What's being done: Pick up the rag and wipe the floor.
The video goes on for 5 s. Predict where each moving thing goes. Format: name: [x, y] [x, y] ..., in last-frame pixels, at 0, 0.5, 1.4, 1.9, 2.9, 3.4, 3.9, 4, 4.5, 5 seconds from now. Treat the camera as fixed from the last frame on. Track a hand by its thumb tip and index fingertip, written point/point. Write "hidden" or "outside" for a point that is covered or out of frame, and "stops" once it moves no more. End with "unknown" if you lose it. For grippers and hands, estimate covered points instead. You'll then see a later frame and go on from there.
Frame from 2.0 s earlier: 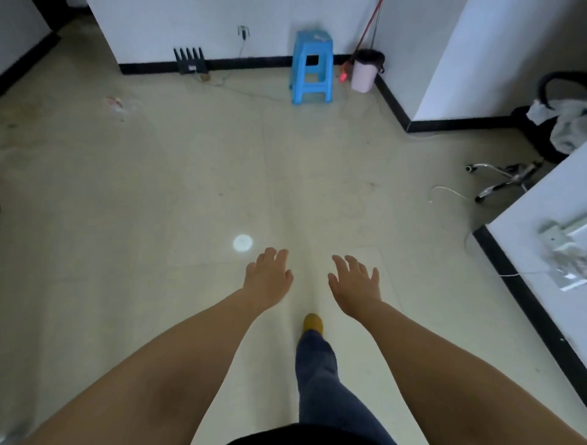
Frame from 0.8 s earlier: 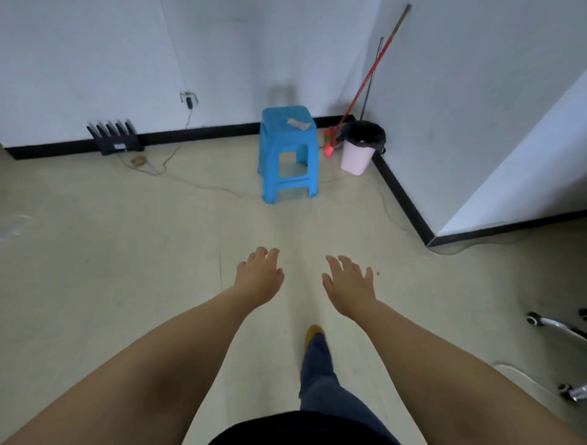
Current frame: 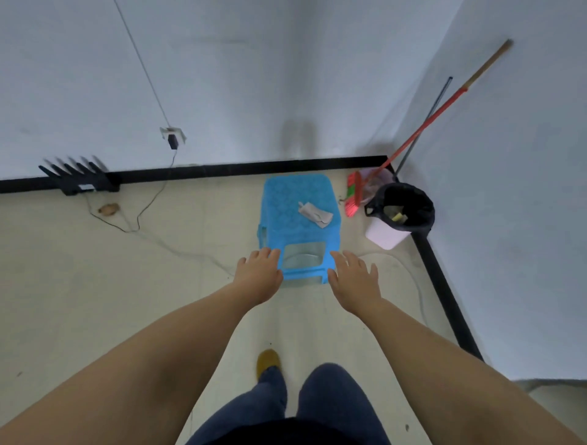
small white rag: [316, 215] [316, 215] [288, 215] [214, 417] hidden hidden hidden hidden hidden hidden
left hand: [279, 268]/[276, 252] [294, 226]/[290, 218] [277, 231]/[273, 231] outside unknown
right hand: [332, 268]/[334, 251] [316, 215]/[312, 206] [304, 213]/[286, 212] [238, 384]/[209, 418] unknown

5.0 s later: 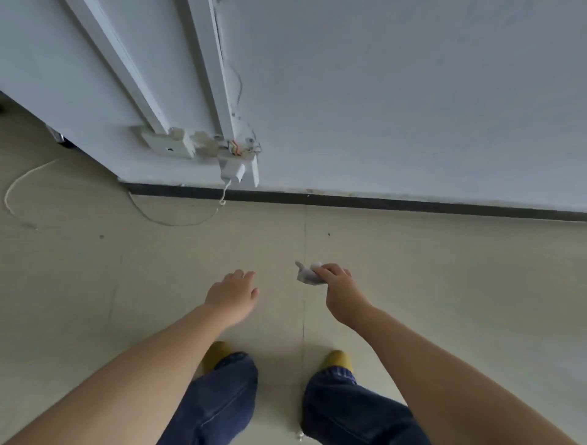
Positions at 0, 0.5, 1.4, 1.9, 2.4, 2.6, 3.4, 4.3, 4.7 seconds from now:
small white rag: [311, 275] [269, 269] [257, 210] [242, 270] [259, 319] [338, 254] [323, 273] [291, 224] [392, 266]
left hand: [256, 284]/[252, 272] [243, 258]/[242, 247] [221, 245]/[223, 236] [225, 240]/[226, 237] [258, 250]/[257, 238] [261, 258]/[259, 247] [268, 246]/[264, 231] [271, 264]/[261, 237] [272, 264]/[262, 237]
right hand: [336, 288]/[312, 264] [268, 286]/[259, 272] [255, 221]/[250, 206] [246, 277]/[236, 271] [264, 327]/[253, 318] [328, 255]/[337, 244] [310, 278]/[319, 265] [296, 232]/[284, 221] [383, 267]/[389, 266]

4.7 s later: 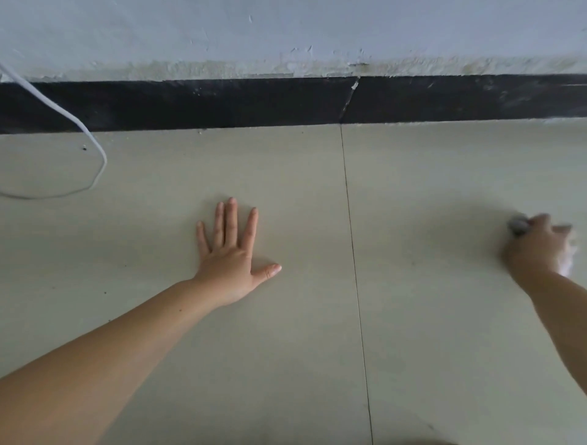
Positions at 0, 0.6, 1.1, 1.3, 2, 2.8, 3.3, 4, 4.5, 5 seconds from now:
small white rag: [539, 239] [454, 223] [292, 336] [535, 302] outside [471, 178] [390, 146] [418, 169] [475, 183] [444, 192]
left hand: [279, 262]/[249, 205] [274, 264]/[250, 207] [262, 242]/[252, 206] [284, 238]/[266, 201] [346, 253]/[326, 217] [353, 276]/[318, 241] [349, 301]/[320, 271] [347, 282]/[319, 258] [408, 273]/[384, 243] [407, 271]/[382, 242]
right hand: [518, 243]/[527, 239] [432, 227]/[442, 204] [294, 370]/[274, 341] [512, 305]/[520, 277] outside [442, 176]/[449, 154] [370, 173]/[362, 145] [398, 192]/[389, 162] [470, 203]/[447, 178] [437, 219]/[418, 196]

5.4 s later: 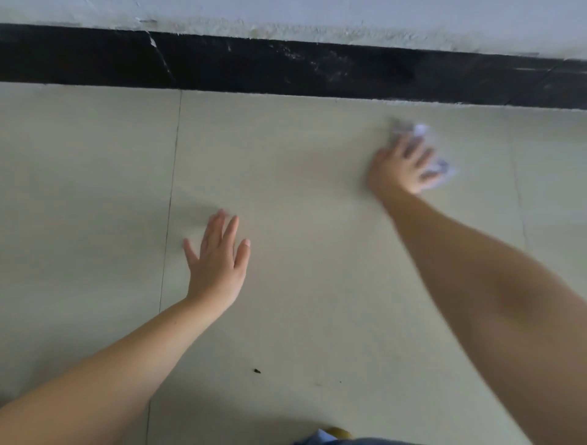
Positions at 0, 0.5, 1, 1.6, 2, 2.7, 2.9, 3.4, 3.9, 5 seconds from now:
small white rag: [418, 154] [467, 192] [235, 298] [244, 297] [529, 319] [514, 273] [442, 223] [518, 196] [406, 128] [150, 280]
left hand: [242, 239]/[233, 212] [235, 241]/[224, 215] [236, 226]/[222, 198] [249, 229]/[242, 211] [268, 235]/[257, 212] [290, 235]/[279, 209] [291, 239]/[278, 210] [325, 244]/[280, 200] [334, 256]/[279, 202] [114, 176]/[104, 164]
right hand: [386, 152]/[406, 136] [446, 198]/[461, 174] [233, 339]/[220, 316] [216, 346]/[217, 312] [510, 315]/[513, 292] [482, 274]/[504, 253] [412, 234]/[430, 212] [487, 182]/[506, 171] [394, 150]/[390, 126] [147, 317]/[136, 295]

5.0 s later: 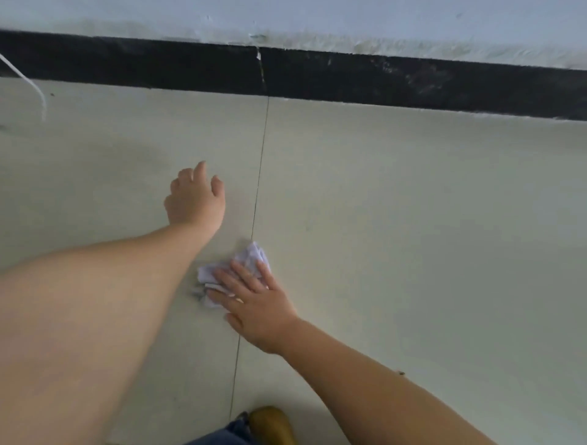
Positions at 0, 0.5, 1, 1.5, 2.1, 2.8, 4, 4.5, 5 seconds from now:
small white rag: [234, 274] [328, 251] [570, 245] outside outside outside [518, 212] outside [582, 239]
left hand: [210, 178]/[198, 165] [337, 148]/[325, 122] [391, 184]/[373, 143] [406, 188]/[403, 146] [500, 253]/[470, 214] [492, 269]/[466, 214] [483, 286]/[471, 212] [484, 290]/[471, 213] [464, 240]/[454, 209]
right hand: [234, 308]/[220, 286] [285, 275]/[285, 250] [535, 234]/[558, 222] outside outside outside [495, 227]/[494, 198] outside [574, 267]/[560, 237]

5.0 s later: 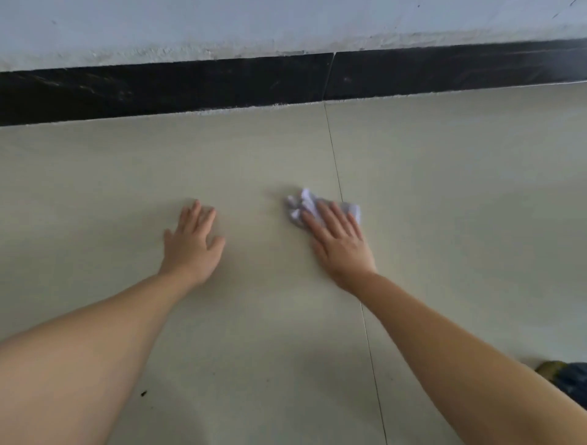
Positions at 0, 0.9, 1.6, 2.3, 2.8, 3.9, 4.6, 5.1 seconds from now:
small white rag: [321, 211] [484, 277] [508, 263] [520, 236] [365, 211] [332, 146] [309, 163] [448, 125]
left hand: [217, 235]/[210, 206] [246, 218]/[235, 203] [266, 218]/[241, 195] [273, 219]/[240, 194] [270, 213]/[245, 193] [342, 242]/[297, 190] [343, 242]/[296, 193] [343, 243]/[298, 187]
right hand: [317, 238]/[308, 212] [450, 274]/[477, 257] [479, 263]/[497, 245] [492, 242]/[506, 221] [365, 239]/[350, 207] [320, 168]/[309, 148] [301, 185]/[291, 163] [414, 131]/[429, 113]

